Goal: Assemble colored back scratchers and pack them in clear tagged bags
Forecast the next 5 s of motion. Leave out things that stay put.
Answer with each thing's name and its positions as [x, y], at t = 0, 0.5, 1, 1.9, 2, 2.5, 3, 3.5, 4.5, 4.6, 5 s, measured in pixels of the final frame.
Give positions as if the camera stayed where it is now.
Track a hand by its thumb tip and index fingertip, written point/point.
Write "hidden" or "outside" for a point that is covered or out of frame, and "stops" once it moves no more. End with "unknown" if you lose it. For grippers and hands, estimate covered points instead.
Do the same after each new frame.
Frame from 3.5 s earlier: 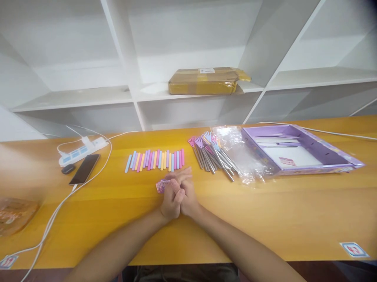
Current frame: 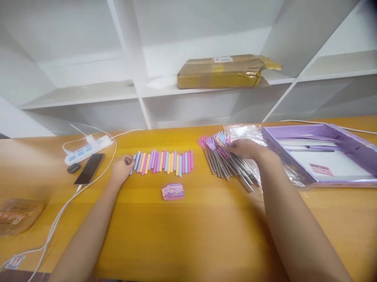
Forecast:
light blue handle grip: [133, 164] [128, 161] [147, 151] [150, 166] [149, 168] [143, 165] [141, 162] [138, 158] [150, 167] [151, 168] [154, 172]
telescopic metal scratcher rod with blue claw: [234, 154] [242, 144] [267, 112] [227, 143] [231, 144] [237, 145] [215, 140] [206, 140] [196, 156] [197, 157] [198, 162]
left hand: [134, 160]/[131, 160] [130, 162]/[129, 158] [148, 151]/[147, 144] [158, 167]/[168, 159] [158, 167]/[168, 160] [154, 165]/[162, 157] [153, 160]/[159, 154] [147, 156]/[157, 152] [158, 163]/[165, 163] [159, 162]/[167, 163] [165, 165]/[168, 164]
right hand: [223, 148]/[231, 154] [240, 137]/[239, 143] [256, 106]/[256, 116] [267, 112]/[252, 136] [271, 113]/[256, 137] [279, 116]/[260, 144] [293, 96]/[236, 129] [247, 113]/[241, 125] [210, 142]/[211, 152] [211, 143]/[213, 153] [210, 148]/[211, 156]

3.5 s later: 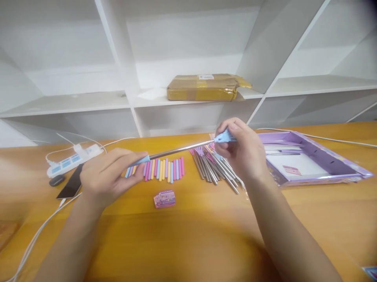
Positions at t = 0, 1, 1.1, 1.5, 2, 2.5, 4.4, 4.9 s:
light blue handle grip: [132, 164] [146, 171] [147, 172] [150, 176] [135, 173] hidden hidden hidden
telescopic metal scratcher rod with blue claw: [193, 146] [186, 161] [187, 161] [188, 166] [177, 163] [180, 174] hidden hidden
left hand: [140, 163]/[150, 159] [151, 169]/[158, 169] [152, 168]/[159, 168] [157, 170]/[160, 169] [147, 175]/[148, 166] [146, 181]/[161, 172] unknown
right hand: [226, 124]/[222, 133] [197, 148]/[199, 157] [198, 149]/[200, 158] [197, 154]/[198, 161] [195, 162]/[187, 158] [199, 168]/[188, 170] unknown

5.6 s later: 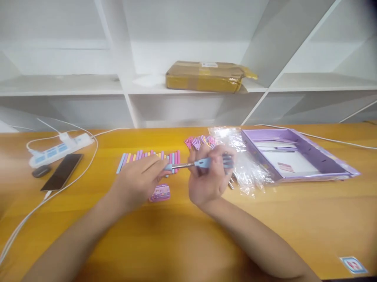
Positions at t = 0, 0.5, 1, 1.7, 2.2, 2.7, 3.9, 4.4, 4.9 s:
light blue handle grip: [164, 168] [137, 152] [131, 163] [138, 160] [78, 145] outside [31, 124] [43, 129] [36, 125]
telescopic metal scratcher rod with blue claw: [200, 163] [170, 149] [165, 157] [174, 153] [185, 118] [179, 113] [212, 108] [201, 118] [178, 116]
left hand: [164, 165]/[164, 162] [132, 156]/[142, 153] [133, 168]/[139, 159] [135, 164]/[144, 154] unknown
right hand: [215, 143]/[213, 150] [176, 152]/[183, 141] [185, 156]/[176, 160] [202, 143]/[201, 158] [299, 109]/[307, 115] [338, 107]/[342, 107] [333, 101]/[331, 96] [315, 109]/[312, 106] [273, 108]/[272, 111]

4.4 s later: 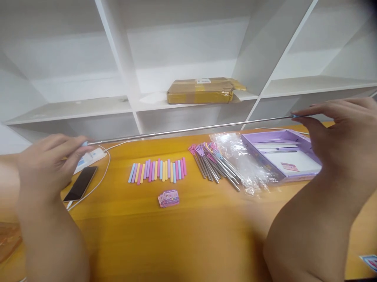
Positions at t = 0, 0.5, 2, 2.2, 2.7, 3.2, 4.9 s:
light blue handle grip: [82, 145] [79, 143] [143, 164] [139, 164] [99, 140] [100, 141] [88, 146]
telescopic metal scratcher rod with blue claw: [200, 128] [182, 128] [172, 163] [175, 159] [194, 127] [192, 128] [187, 136]
left hand: [90, 143]/[87, 140] [93, 142]/[89, 141] [149, 164]/[157, 162] [153, 163]/[158, 161] [101, 138]/[100, 139] [104, 139]/[103, 139] [97, 144]/[98, 143]
right hand: [296, 113]/[294, 111] [261, 115]/[261, 118] [180, 159]/[184, 170] [184, 153]/[184, 162] [272, 109]/[270, 115] [260, 117]/[260, 115] [263, 120]/[260, 116]

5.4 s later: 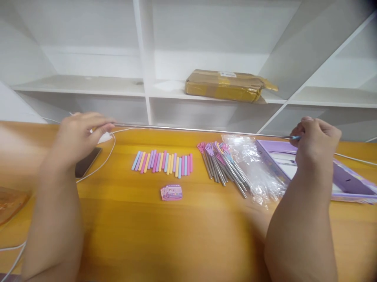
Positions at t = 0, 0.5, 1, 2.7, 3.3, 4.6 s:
light blue handle grip: hidden hidden hidden [148, 157] [149, 152] [112, 201]
telescopic metal scratcher rod with blue claw: [206, 131] [210, 129] [199, 157] [182, 161] [187, 154] [196, 203]
left hand: [111, 122]/[114, 125] [110, 125]/[114, 127] [181, 163]/[184, 160] [155, 164]/[168, 162] [158, 154]/[166, 153] [114, 200]/[107, 207]
right hand: [300, 123]/[298, 130] [316, 112]/[317, 127] [202, 137]/[204, 155] [198, 166]/[190, 164] [201, 158]/[194, 158] [277, 202]/[276, 205]

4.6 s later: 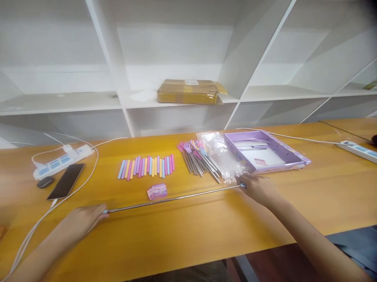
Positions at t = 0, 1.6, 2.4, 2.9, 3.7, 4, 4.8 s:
light blue handle grip: [103, 212] hidden [159, 208] [192, 188] [188, 192] hidden hidden
telescopic metal scratcher rod with blue claw: [180, 197] hidden [161, 171] [193, 162] [169, 186] [168, 186] [170, 191]
clear plastic bag: hidden [236, 162] [164, 212] [132, 186] [116, 182] [128, 183] [136, 185]
right hand: [241, 182]/[242, 185] [235, 152]/[235, 144] [164, 190]/[161, 186] [194, 168]/[188, 177] [182, 190]/[177, 191] [180, 191]/[176, 191] [186, 192]/[178, 190]

